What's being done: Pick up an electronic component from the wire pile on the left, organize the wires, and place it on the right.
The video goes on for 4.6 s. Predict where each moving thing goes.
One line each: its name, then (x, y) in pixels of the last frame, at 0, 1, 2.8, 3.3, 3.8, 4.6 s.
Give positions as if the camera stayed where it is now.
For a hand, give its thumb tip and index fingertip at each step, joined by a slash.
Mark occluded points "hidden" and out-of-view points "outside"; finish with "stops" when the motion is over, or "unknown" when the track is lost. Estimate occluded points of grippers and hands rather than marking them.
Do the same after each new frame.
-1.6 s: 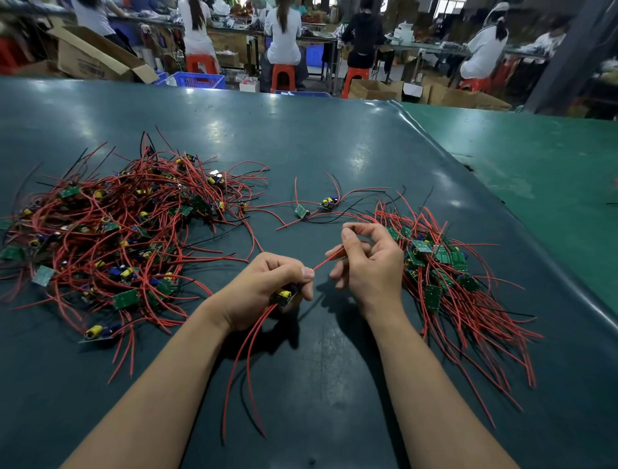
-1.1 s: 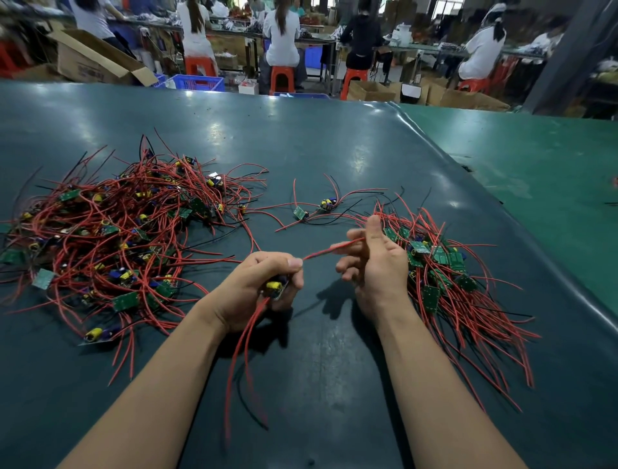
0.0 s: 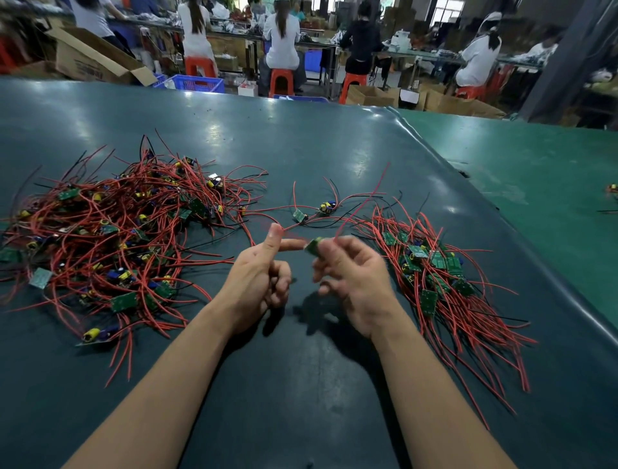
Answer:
small circuit board with red and black wires: hidden hidden hidden (327, 243) (310, 258) (316, 258)
right hand: (322, 246)/(324, 249) (449, 248)/(417, 256) unknown

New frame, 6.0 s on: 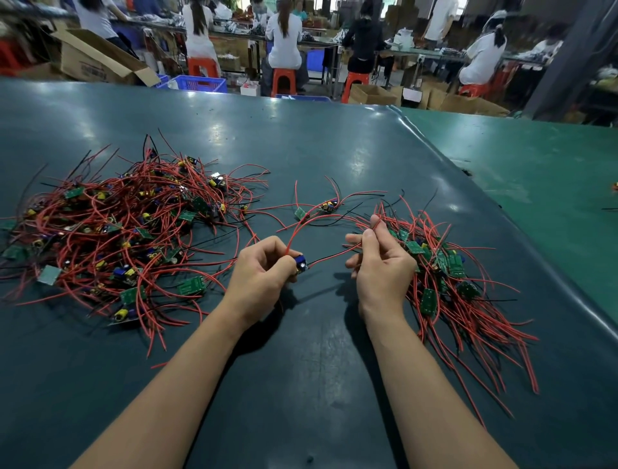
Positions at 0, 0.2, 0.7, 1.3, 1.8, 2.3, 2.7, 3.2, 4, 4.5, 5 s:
small circuit board with red and black wires: (299, 263) (297, 261) (303, 253) (319, 256) (301, 235) (295, 246) (301, 248) (296, 250) (302, 252) (305, 255) (295, 244)
left hand: (292, 266)/(292, 267) (288, 264)/(288, 266) (294, 258)/(303, 253) (318, 279)/(326, 240) (295, 254)/(298, 230) (308, 250)/(303, 250) (310, 261)/(311, 237) (304, 261)/(308, 241) (309, 266)/(314, 245) (309, 267)/(313, 246) (302, 258)/(305, 235)
right hand: (368, 233)/(372, 215) (370, 236)/(366, 228) (319, 241)/(311, 249) (338, 236)/(326, 243) (310, 244)/(307, 238) (312, 247)/(310, 245) (327, 235)/(317, 241) (323, 239)/(315, 248) (364, 233)/(359, 228) (373, 238)/(371, 232) (318, 241)/(310, 242)

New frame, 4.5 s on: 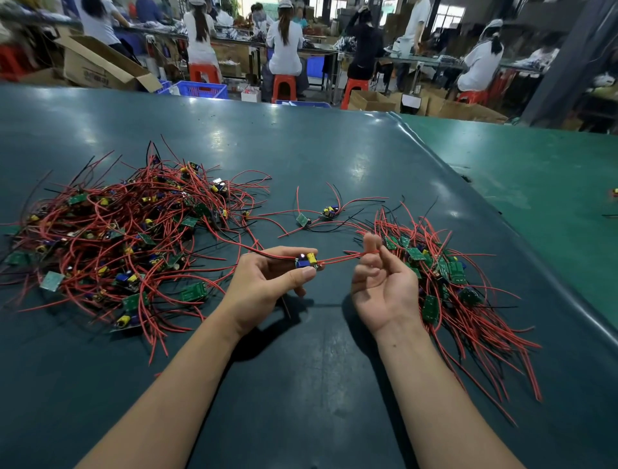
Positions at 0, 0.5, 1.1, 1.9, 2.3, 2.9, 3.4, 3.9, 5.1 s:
small circuit board with red and black wires: (307, 261) (297, 251) (301, 253) (310, 265) (388, 233) (424, 250) stops
left hand: (311, 274)/(315, 253) (304, 264)/(307, 241) (309, 266)/(311, 245) (299, 252)/(311, 273) (285, 235)/(300, 271) (252, 242)/(244, 236) (233, 261)/(228, 257) (236, 226)/(237, 221) (293, 252)/(283, 251)
right hand: (374, 245)/(372, 238) (320, 248)/(312, 248) (327, 240)/(321, 247) (297, 275)/(296, 255) (373, 233)/(374, 236) (382, 240)/(363, 248) (377, 240)/(359, 248) (360, 241)/(345, 252) (352, 242)/(340, 241)

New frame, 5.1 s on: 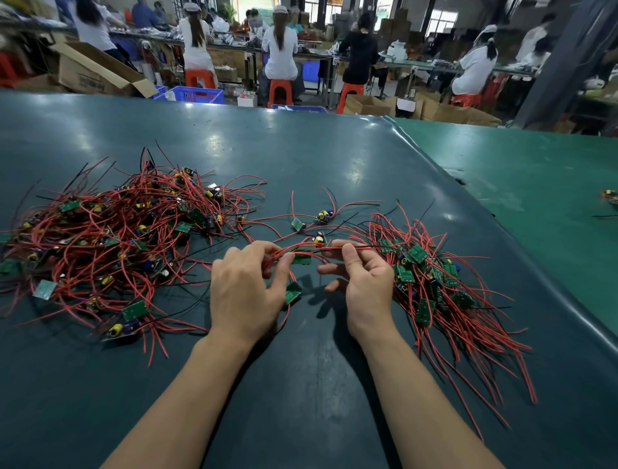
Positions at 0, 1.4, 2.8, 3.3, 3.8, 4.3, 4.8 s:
small circuit board with red and black wires: (302, 257) (368, 261) (294, 253) (300, 255) (299, 256) (304, 260) (293, 251)
left hand: (287, 256)/(277, 256) (334, 305)/(324, 275) (293, 262)/(294, 251) (308, 266)/(304, 248) (306, 265)/(303, 250) (309, 269)/(306, 255) (299, 257)/(295, 250)
right hand: (347, 246)/(334, 245) (385, 234)/(373, 237) (321, 247)/(316, 248) (318, 250)/(314, 253) (358, 245)/(348, 240) (372, 244)/(363, 238) (375, 251)/(365, 243)

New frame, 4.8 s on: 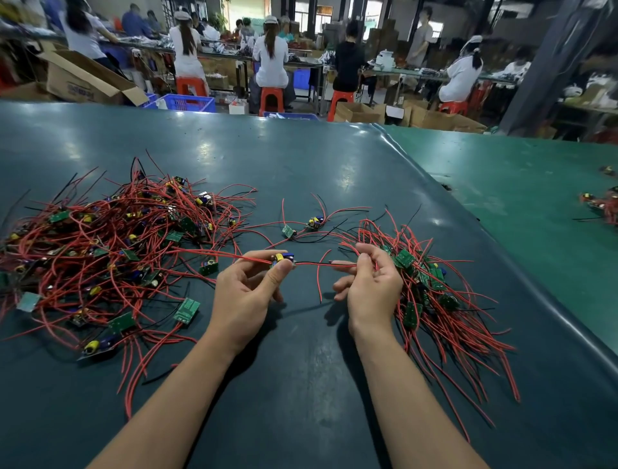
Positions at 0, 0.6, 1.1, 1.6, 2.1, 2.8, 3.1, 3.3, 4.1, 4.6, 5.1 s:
small circuit board with red and black wires: (283, 259) (278, 266) (300, 292) (301, 302) (292, 274) (386, 242) (401, 261) stops
small circuit board with red and black wires: hidden hidden (229, 290) (229, 290) (229, 290) hidden hidden hidden (303, 282) (296, 264) (281, 256)
left hand: (288, 264)/(285, 258) (279, 256)/(286, 258) (307, 280)/(304, 289) (312, 293)/(304, 299) (291, 267)/(306, 266) (261, 255)/(268, 252) (256, 255)/(261, 257) (253, 266)/(242, 258) (304, 279)/(311, 263) (288, 263)/(292, 270) (275, 261)/(283, 254)
right hand: (364, 257)/(353, 249) (308, 254)/(292, 265) (311, 260)/(318, 265) (353, 249)/(351, 248) (298, 265)/(296, 291) (391, 239)/(374, 258) (396, 257)/(383, 254) (379, 254)/(366, 251) (301, 258)/(295, 266) (302, 263)/(303, 257) (305, 265)/(292, 267)

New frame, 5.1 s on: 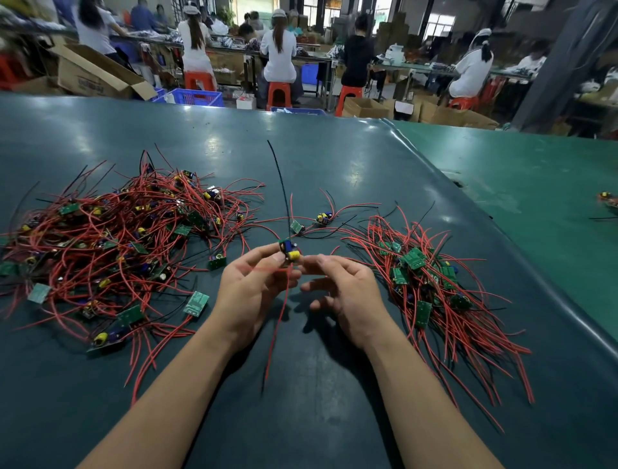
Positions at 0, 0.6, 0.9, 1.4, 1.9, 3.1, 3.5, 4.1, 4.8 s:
small circuit board with red and black wires: (290, 251) (308, 281) (311, 285) (301, 304) (279, 247) (293, 258) (282, 251) (293, 264) (323, 251)
left hand: (284, 256)/(292, 249) (309, 269)/(319, 282) (314, 276)/(320, 291) (310, 300)/(299, 309) (274, 249)/(284, 243) (302, 260)/(293, 263) (285, 253)/(278, 256) (286, 251)/(290, 267) (219, 241)/(245, 251)
right hand: (313, 260)/(301, 263) (311, 255)/(305, 262) (343, 239)/(336, 247) (379, 235)/(367, 245) (286, 279)/(290, 252) (361, 237)/(343, 248) (395, 240)/(374, 243) (282, 275)/(291, 258) (319, 250)/(321, 264)

